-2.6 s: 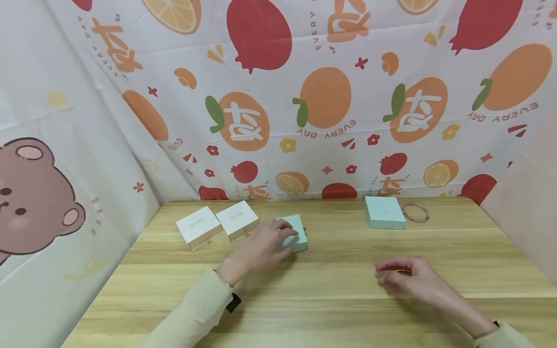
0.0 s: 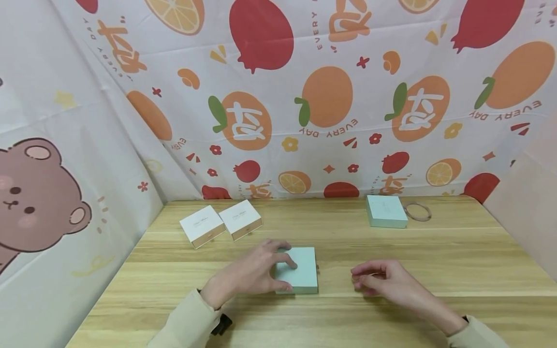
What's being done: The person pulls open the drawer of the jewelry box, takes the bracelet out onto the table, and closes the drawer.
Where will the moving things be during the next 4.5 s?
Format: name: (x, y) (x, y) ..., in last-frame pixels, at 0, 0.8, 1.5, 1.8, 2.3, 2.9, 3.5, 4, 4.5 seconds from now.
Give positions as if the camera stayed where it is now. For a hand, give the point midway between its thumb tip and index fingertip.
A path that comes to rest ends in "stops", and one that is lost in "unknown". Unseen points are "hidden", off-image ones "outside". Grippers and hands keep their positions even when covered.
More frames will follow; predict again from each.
right hand: (341, 277) (321, 275) (306, 273) (306, 272) (306, 274) (307, 273) (309, 275) (313, 275) (318, 275)

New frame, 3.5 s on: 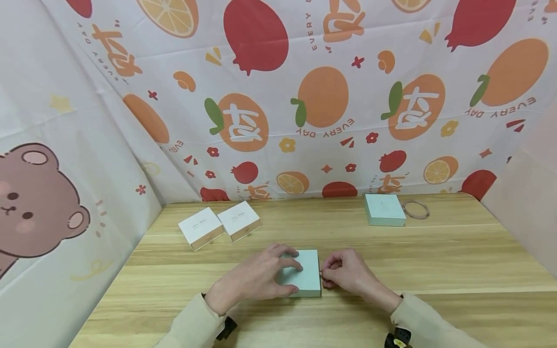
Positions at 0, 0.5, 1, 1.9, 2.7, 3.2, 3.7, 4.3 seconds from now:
right hand: (308, 275) (312, 275) (317, 275) (314, 271) (314, 272) (315, 272) (317, 272) (320, 272)

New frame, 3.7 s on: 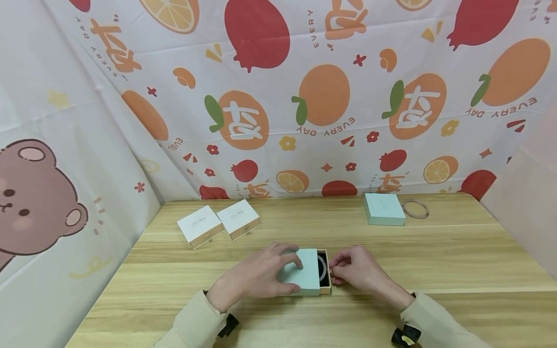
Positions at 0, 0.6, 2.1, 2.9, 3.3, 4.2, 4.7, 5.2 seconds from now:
right hand: (316, 271) (320, 271) (330, 272) (333, 273) stops

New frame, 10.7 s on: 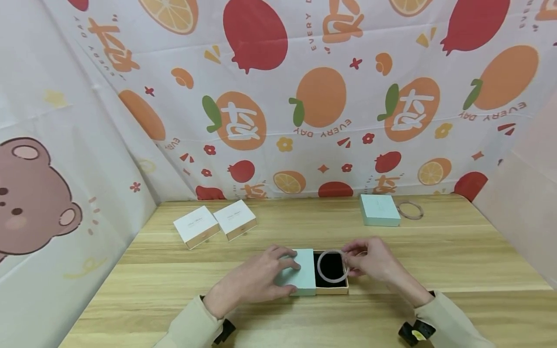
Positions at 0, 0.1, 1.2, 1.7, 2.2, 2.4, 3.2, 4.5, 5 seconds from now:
pale translucent bangle bracelet: (332, 267) (333, 263) (334, 246) (333, 239) (337, 235) (340, 235) (343, 232) (338, 221) (339, 217)
right hand: (328, 257) (329, 255) (332, 241) (331, 234) (334, 229) stops

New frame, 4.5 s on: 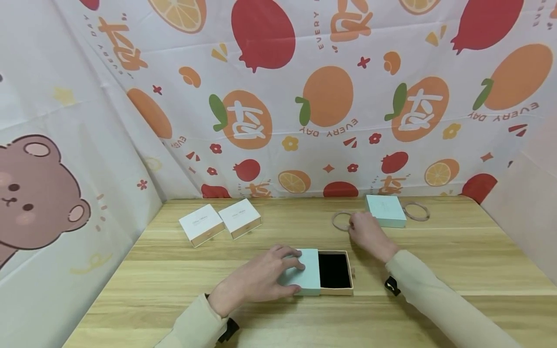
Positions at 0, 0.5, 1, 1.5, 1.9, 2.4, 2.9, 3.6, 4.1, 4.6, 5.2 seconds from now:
right hand: (339, 231) (340, 227) (342, 225) (342, 226) (332, 235) (337, 267) (337, 270) (335, 269) (331, 268) (328, 268) (327, 267)

